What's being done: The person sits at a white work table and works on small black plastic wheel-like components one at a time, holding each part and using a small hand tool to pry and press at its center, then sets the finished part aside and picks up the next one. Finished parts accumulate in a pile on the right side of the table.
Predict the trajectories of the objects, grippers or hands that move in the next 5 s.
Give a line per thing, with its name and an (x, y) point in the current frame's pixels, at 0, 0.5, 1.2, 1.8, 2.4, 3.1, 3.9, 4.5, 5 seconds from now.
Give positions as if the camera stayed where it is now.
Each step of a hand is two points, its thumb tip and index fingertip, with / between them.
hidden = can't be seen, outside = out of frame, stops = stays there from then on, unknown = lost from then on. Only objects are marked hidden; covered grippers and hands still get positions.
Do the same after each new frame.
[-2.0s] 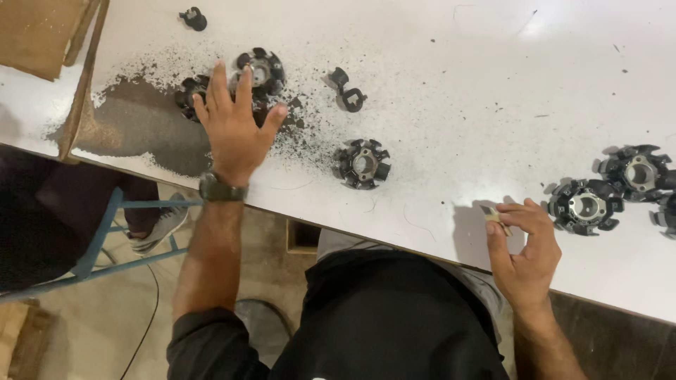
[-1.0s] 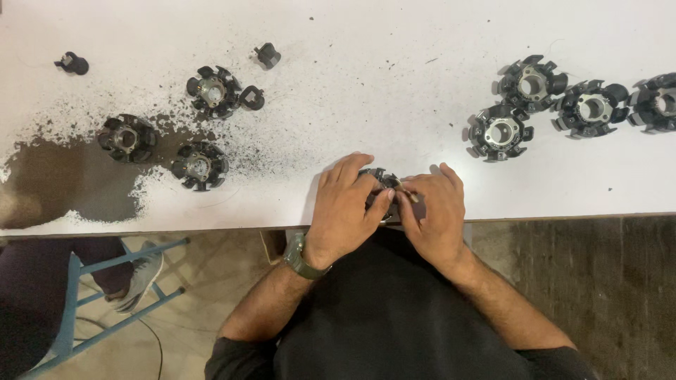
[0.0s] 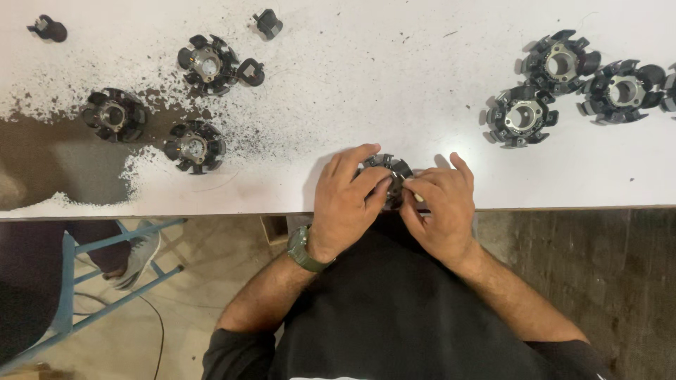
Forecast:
small cream-handled blade tool: (415, 194) (417, 191) (424, 197) (420, 198) (418, 197) (418, 195) (417, 179) (415, 178) (411, 192)
left hand: (386, 184)/(386, 172) (399, 187)/(394, 177) (397, 192)/(392, 179) (392, 190)/(392, 184) (391, 193)/(392, 186) (393, 183)/(389, 178) (379, 177)/(375, 161) (383, 181)/(388, 168) (379, 181)/(381, 169)
right hand: (406, 192)/(409, 181) (411, 191)/(414, 181) (415, 194)/(419, 185) (414, 196)/(418, 186) (412, 195)/(414, 187) (412, 187)/(413, 185) (409, 175)/(414, 167) (405, 177)/(410, 166) (402, 190)/(405, 182)

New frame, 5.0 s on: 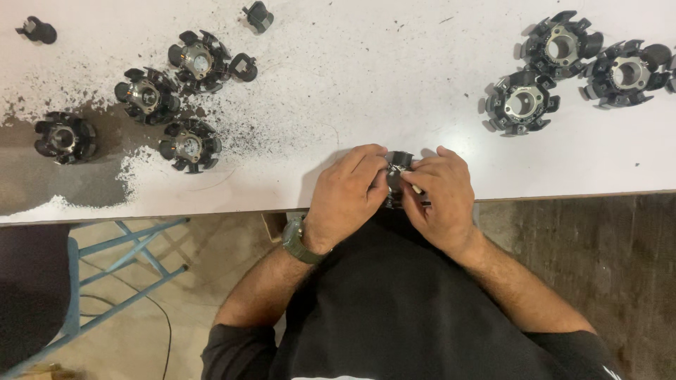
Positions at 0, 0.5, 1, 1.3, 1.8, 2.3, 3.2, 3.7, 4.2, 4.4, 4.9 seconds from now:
small cream-handled blade tool: (413, 185) (414, 177) (522, 105) (514, 130) (412, 167) (408, 169) (409, 182) (414, 182) (411, 179) (415, 181) (422, 172)
black wheel-like part with metal hub: (393, 179) (391, 181) (482, 122) (495, 118) stops
black wheel-like part with metal hub: (190, 146) (190, 146) (212, 140) (297, 150) (383, 171) (376, 171) (381, 174) stops
left hand: (380, 175)/(382, 163) (392, 183)/(390, 172) (249, 145)/(181, 109) (335, 174)/(274, 94) (392, 179)/(375, 165) (346, 193)/(344, 175) (383, 176)/(380, 166) (386, 173)/(381, 168) (385, 170)/(382, 167) (386, 170)/(382, 167) (380, 170)/(371, 151)
right hand: (404, 183)/(407, 175) (412, 180)/(414, 175) (525, 119)/(526, 114) (506, 130)/(517, 123) (408, 168)/(412, 160) (401, 166)/(408, 158) (402, 183)/(406, 172) (405, 182)/(410, 172) (407, 180)/(407, 169) (408, 180)/(408, 171) (414, 171)/(417, 162)

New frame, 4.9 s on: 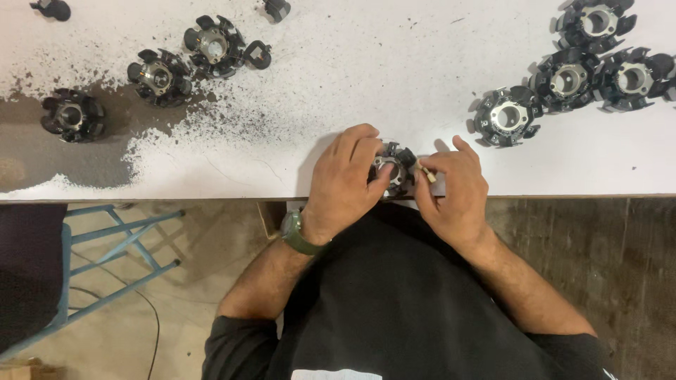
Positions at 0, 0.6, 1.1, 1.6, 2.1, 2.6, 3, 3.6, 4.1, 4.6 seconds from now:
small cream-handled blade tool: (427, 172) (417, 170) (419, 166) (416, 179) (417, 182) (418, 172) (446, 162) (501, 113) (503, 108) (400, 164)
black wheel-like part with metal hub: (391, 169) (391, 172) (394, 173) (396, 173) (399, 174) (405, 173) (422, 161) (481, 117) (482, 117) (487, 117)
black wheel-like part with metal hub: (213, 47) (213, 47) (213, 47) (213, 47) (213, 47) (213, 47) (213, 47) (228, 69) (308, 146) (367, 164)
left hand: (386, 168)/(378, 148) (382, 164)/(385, 146) (385, 168)/(387, 157) (387, 164)/(389, 151) (385, 171)/(383, 163) (391, 174)/(390, 165) (373, 159)/(366, 140) (262, 103)/(222, 24) (346, 163)/(302, 114) (372, 162)/(359, 156)
right hand: (419, 171)/(423, 162) (408, 168)/(413, 159) (408, 167)/(412, 156) (407, 178)/(410, 169) (409, 178)/(411, 171) (414, 176)/(416, 170) (440, 157)/(442, 150) (497, 116)/(503, 111) (501, 113)/(508, 108) (395, 166)/(400, 155)

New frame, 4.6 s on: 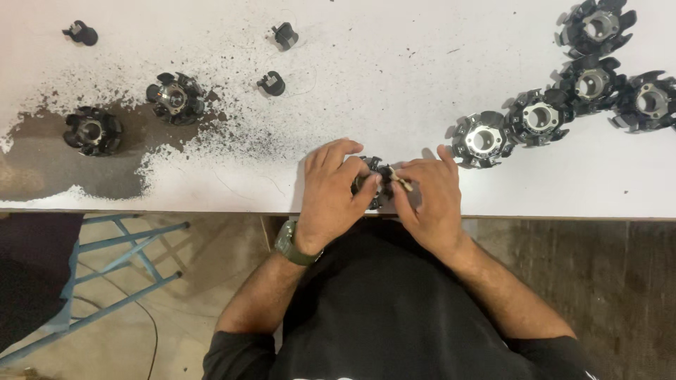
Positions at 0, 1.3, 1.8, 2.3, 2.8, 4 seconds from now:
small cream-handled blade tool: (402, 183) (405, 198) (403, 199) (401, 199) (407, 200) (403, 184)
left hand: (376, 180)/(363, 174) (379, 192)/(377, 181) (379, 195)/(377, 187) (371, 193)/(374, 188) (376, 187)/(374, 186) (376, 189)/(376, 179)
right hand: (398, 185)/(402, 174) (400, 199)/(401, 187) (398, 200)/(398, 190) (396, 199)/(396, 192) (399, 200)/(402, 190) (395, 185)/(397, 174)

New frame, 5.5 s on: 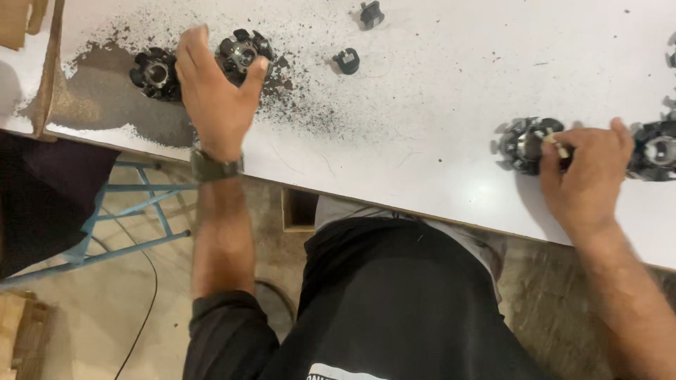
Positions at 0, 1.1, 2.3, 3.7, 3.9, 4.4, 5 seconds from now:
small cream-handled blade tool: (556, 145) (455, 195) (446, 201) (452, 193) (452, 195) (446, 202) (473, 195)
black wheel-like part with metal hub: (530, 146) (620, 108) stops
black wheel-like part with metal hub: (243, 56) (435, 186) (435, 188) (441, 191) (444, 192) (444, 194) (452, 192)
left hand: (266, 54)/(201, 20) (435, 187)/(422, 179) (425, 198)/(427, 188) (417, 187)/(423, 179) (424, 183)/(429, 170) (414, 187)/(419, 176) (408, 177)/(406, 165)
right hand: (554, 146)/(562, 148) (447, 194)/(456, 185) (440, 202)/(447, 192) (442, 191)/(450, 182) (441, 190)/(450, 183) (437, 198)/(444, 191) (468, 196)/(470, 189)

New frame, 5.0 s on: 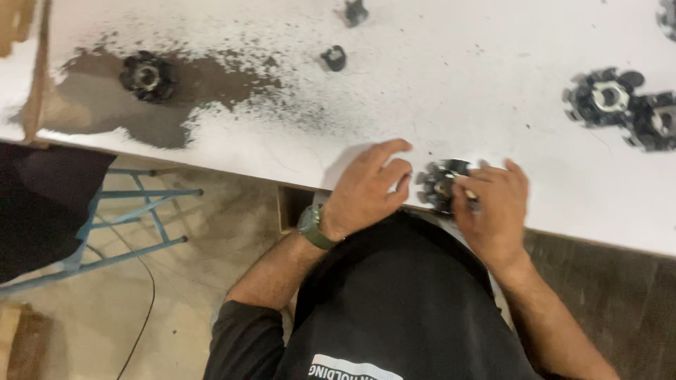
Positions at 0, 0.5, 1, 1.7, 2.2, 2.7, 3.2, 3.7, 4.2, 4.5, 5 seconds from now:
small cream-handled blade tool: (467, 190) (595, 172) (511, 190) (445, 197) (442, 201) (442, 201) (447, 202) (454, 201) (450, 189) (447, 190) (444, 202)
black wheel-like part with metal hub: (445, 187) (618, 162) stops
black wheel-like part with metal hub: (148, 76) (185, 86) (422, 187) (417, 189) (425, 189) (425, 191) (429, 190) (428, 187) (430, 187) (427, 186) (431, 189)
left hand: (402, 174)/(399, 162) (216, 87)/(137, 23) (428, 218)/(431, 146) (376, 208)/(371, 195) (419, 193)/(422, 179) (421, 196)/(424, 187) (421, 187)/(420, 182) (418, 182)/(410, 171) (417, 182)/(416, 166) (410, 175)/(416, 165) (417, 179)/(424, 166)
right hand: (461, 191)/(464, 184) (588, 190)/(599, 180) (503, 196)/(519, 191) (437, 195)/(444, 187) (436, 200)/(443, 190) (436, 200)/(441, 191) (439, 201)/(448, 191) (444, 197)/(452, 188) (440, 185)/(449, 178) (436, 187)/(446, 179) (433, 196)/(442, 189)

